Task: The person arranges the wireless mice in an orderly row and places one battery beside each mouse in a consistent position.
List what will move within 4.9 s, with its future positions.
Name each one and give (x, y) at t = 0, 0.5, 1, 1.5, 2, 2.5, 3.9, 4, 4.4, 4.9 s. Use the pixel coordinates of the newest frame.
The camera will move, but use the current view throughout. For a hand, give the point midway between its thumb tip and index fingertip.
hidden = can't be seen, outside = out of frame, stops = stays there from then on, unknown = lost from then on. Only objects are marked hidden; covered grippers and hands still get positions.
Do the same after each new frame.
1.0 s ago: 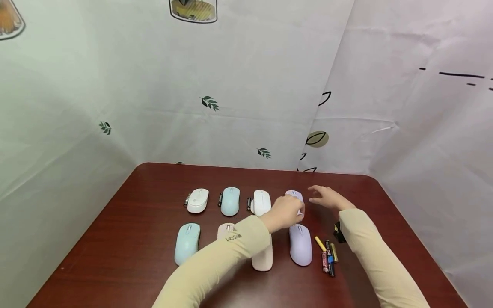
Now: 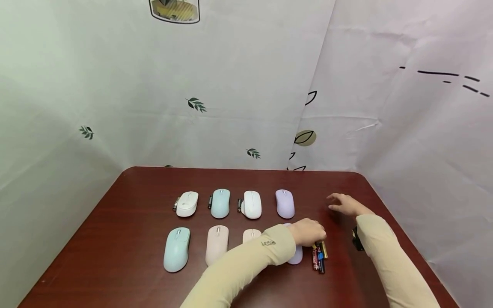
left hand: (314, 246) (316, 247) (313, 248) (321, 240) (317, 242) (291, 217) (269, 204) (269, 203) (275, 200) (276, 203)
right hand: (327, 205) (331, 207) (329, 208) (325, 210) (315, 206) (299, 203) (280, 204) stops

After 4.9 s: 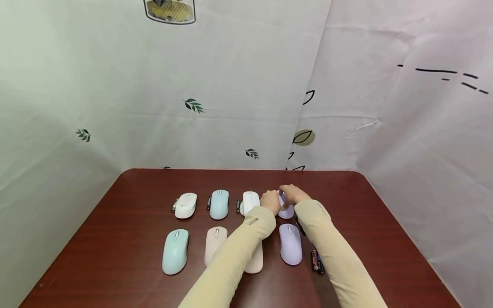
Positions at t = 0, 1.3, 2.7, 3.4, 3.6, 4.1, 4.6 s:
red and pink battery: (314, 261) (314, 261) (314, 261) (315, 263) (315, 264) (315, 265) (291, 266)
left hand: (275, 203) (273, 203) (308, 246) (319, 267) (317, 267) (316, 266) (290, 267)
right hand: (279, 204) (278, 204) (299, 199) (304, 204) (304, 204) (295, 204) (281, 205)

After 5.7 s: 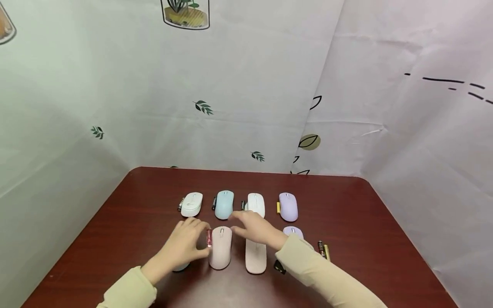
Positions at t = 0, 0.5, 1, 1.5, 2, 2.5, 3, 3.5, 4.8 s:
red and pink battery: (210, 239) (181, 231) (165, 237) (166, 242) stops
left hand: (204, 243) (176, 236) (159, 241) (161, 247) (164, 248) (165, 249) (162, 248) (159, 252) (232, 259)
right hand: (226, 227) (189, 242) (172, 253) (174, 254) (172, 253) (173, 254) (170, 253) (170, 253) (264, 216)

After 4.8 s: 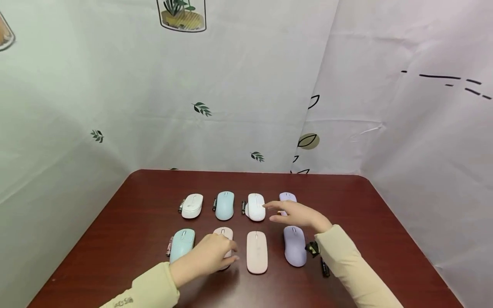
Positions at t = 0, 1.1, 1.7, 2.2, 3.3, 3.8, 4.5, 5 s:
blue and black battery: (325, 268) (325, 268) hidden hidden hidden hidden (269, 239) hidden
left hand: (233, 259) (311, 261) (331, 273) (323, 269) (325, 279) (306, 243) (263, 222) unknown
right hand: (264, 216) (310, 207) (320, 209) (321, 210) (316, 211) (311, 210) (294, 209) (299, 211)

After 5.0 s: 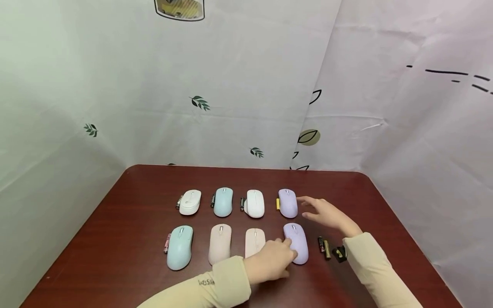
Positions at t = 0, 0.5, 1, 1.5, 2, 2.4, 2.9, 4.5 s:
blue and black battery: hidden hidden hidden (267, 253) (227, 246) (207, 242) (205, 235) hidden
right hand: (298, 209) (298, 213) (293, 214) (284, 217) (265, 225) (242, 236) (218, 247) (214, 253)

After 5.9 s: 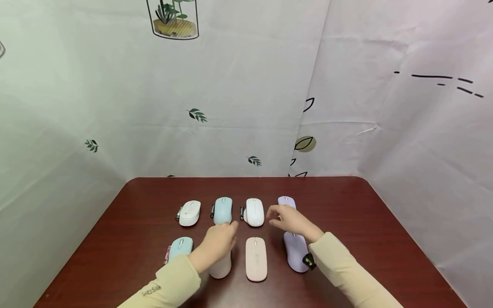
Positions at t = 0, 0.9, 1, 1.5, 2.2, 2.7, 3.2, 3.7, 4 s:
black battery with red marking: (322, 250) (322, 250) (322, 250) (322, 250) hidden hidden (307, 238) (291, 238) (279, 239)
left hand: (230, 237) (302, 244) (306, 244) (319, 251) (324, 254) (318, 252) (303, 244) (285, 247) (275, 249)
right hand: (267, 223) (311, 211) (314, 211) (324, 213) (327, 214) (324, 215) (310, 214) (293, 219) (280, 226)

